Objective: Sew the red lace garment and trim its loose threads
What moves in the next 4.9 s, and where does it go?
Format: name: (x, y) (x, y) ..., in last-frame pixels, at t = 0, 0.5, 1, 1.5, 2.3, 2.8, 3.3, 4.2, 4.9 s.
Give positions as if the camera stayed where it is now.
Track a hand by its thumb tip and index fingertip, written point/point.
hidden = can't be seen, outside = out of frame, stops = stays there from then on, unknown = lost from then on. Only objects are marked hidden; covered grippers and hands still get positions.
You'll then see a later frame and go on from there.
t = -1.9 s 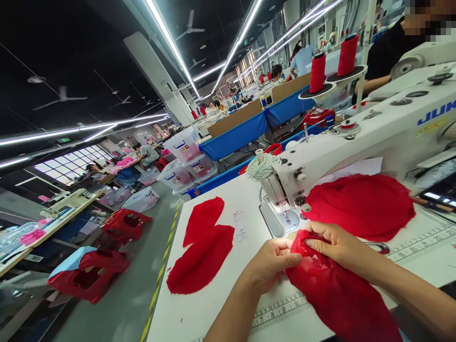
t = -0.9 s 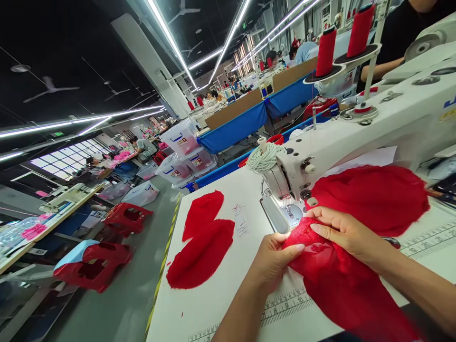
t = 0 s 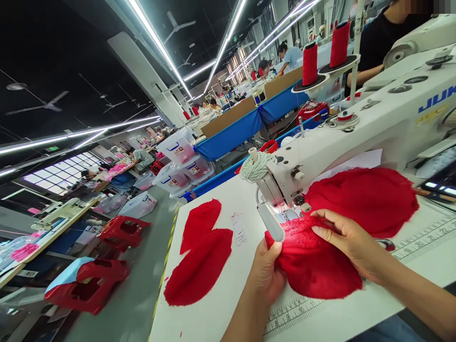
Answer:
red lace garment piece: (313, 258) (312, 257) (327, 283) (323, 266) (324, 273) (310, 271) (309, 280) (312, 298) (316, 302)
left hand: (284, 237)/(289, 229) (281, 232)/(285, 225) (314, 255)/(310, 247) (300, 245)/(300, 257) (290, 239)/(288, 249) (309, 309)/(320, 322) outside (289, 252)/(281, 259) (304, 263)/(286, 264)
right hand: (309, 223)/(307, 221) (308, 221)/(307, 222) (308, 246)/(306, 237) (318, 223)/(317, 224) (313, 228)/(310, 222) (360, 261)/(351, 254) (329, 284)/(320, 271) (296, 245)/(303, 259) (297, 250)/(301, 260)

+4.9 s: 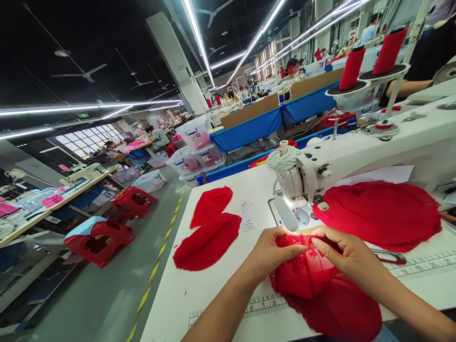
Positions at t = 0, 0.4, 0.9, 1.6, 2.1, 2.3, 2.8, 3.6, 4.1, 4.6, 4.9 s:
red lace garment piece: (321, 285) (325, 284) (315, 276) (310, 272) (308, 273) (308, 273) (305, 278) (311, 280) (314, 278) (316, 278) (315, 282)
red-handled thread snips: (383, 256) (383, 256) (383, 256) (367, 248) (332, 250) (331, 250) (326, 247) (343, 246) (371, 237) (364, 250) (339, 246)
left hand: (316, 250)/(296, 250) (321, 256)/(303, 255) (306, 242)/(285, 246) (307, 234)/(301, 248) (307, 234)/(305, 250) (307, 234)/(307, 250) (314, 243)/(314, 255) (318, 245)/(320, 253) (315, 245)/(319, 252) (319, 253)/(314, 253) (326, 263)/(300, 250)
right hand: (309, 240)/(309, 250) (339, 243)/(332, 241) (386, 254)/(382, 246) (366, 258)/(361, 255) (328, 252)/(322, 257) (327, 251)/(321, 258) (325, 247)/(327, 269) (322, 246)/(326, 253) (352, 233)/(356, 251) (332, 247)/(329, 243) (317, 245)/(326, 259)

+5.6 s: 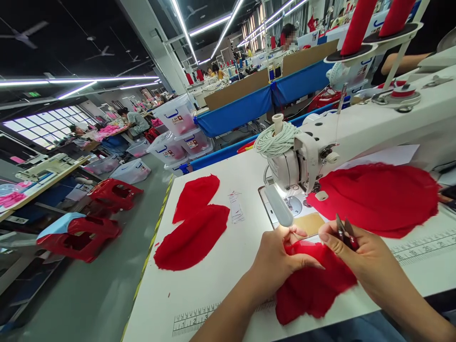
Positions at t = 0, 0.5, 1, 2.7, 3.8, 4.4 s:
red lace garment piece: (313, 281) (312, 280) (307, 284) (285, 272) (301, 266) (305, 259)
red-handled thread snips: (347, 237) (342, 245) (317, 247) (399, 247) stops
left hand: (329, 265)/(307, 242) (299, 233)/(310, 242) (300, 232)/(309, 235) (303, 323)/(305, 325) (273, 283)/(276, 294) (320, 279)/(296, 278)
right hand: (319, 233)/(319, 241) (327, 243)/(315, 233) (316, 251)/(311, 254) unknown

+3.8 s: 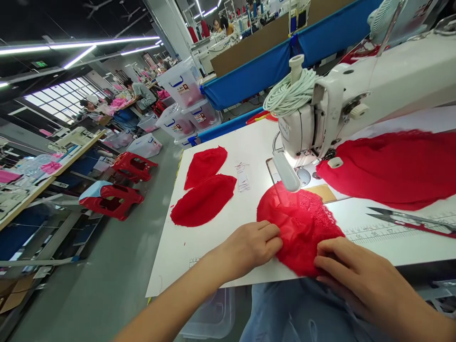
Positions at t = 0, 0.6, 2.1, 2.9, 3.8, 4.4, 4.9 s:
red lace garment piece: (301, 228) (306, 220) (311, 244) (295, 197) (296, 181) (296, 174) (296, 179)
left hand: (272, 240)/(274, 248) (319, 236)/(294, 235) (329, 253)/(307, 252) (287, 206)/(291, 203) (286, 182)/(293, 177) (288, 183)/(296, 176) (286, 191)/(296, 178)
right hand: (325, 266)/(317, 268) (311, 244)/(312, 247) (322, 231)/(312, 231) (313, 205)/(301, 215) (325, 185)/(311, 191) (323, 178)/(304, 179) (319, 186)/(303, 192)

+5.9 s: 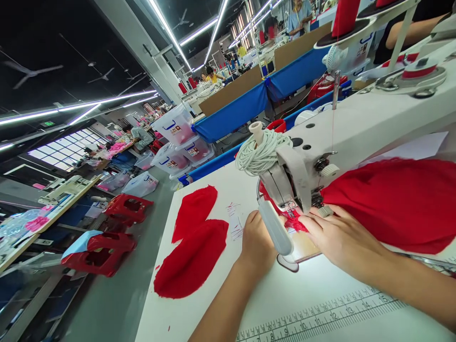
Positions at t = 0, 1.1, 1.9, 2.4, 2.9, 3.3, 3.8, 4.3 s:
left hand: (279, 225)/(287, 224) (285, 225)/(292, 229) (290, 223)/(296, 226) (290, 226)/(295, 232) (305, 258)/(296, 228) (308, 260)/(296, 226) (311, 266)/(298, 229) (318, 274)/(300, 230)
right hand: (321, 226)/(300, 222) (310, 219)/(304, 224) (317, 220)/(305, 224) (316, 223)/(310, 237) (321, 228)/(312, 238) (326, 224)/(321, 238) (326, 225)/(321, 240) (328, 227)/(325, 243)

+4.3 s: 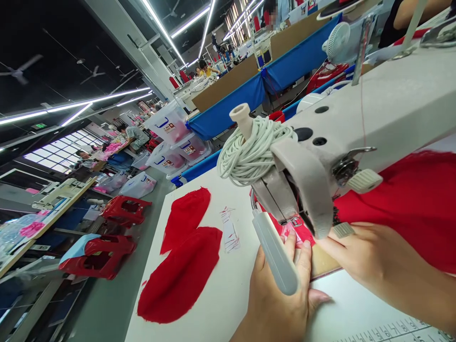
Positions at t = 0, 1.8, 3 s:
left hand: (331, 301)/(306, 243) (327, 293)/(303, 238) (323, 293)/(305, 239)
right hand: (342, 242)/(339, 263) (326, 247)/(328, 252) (330, 244)/(324, 251)

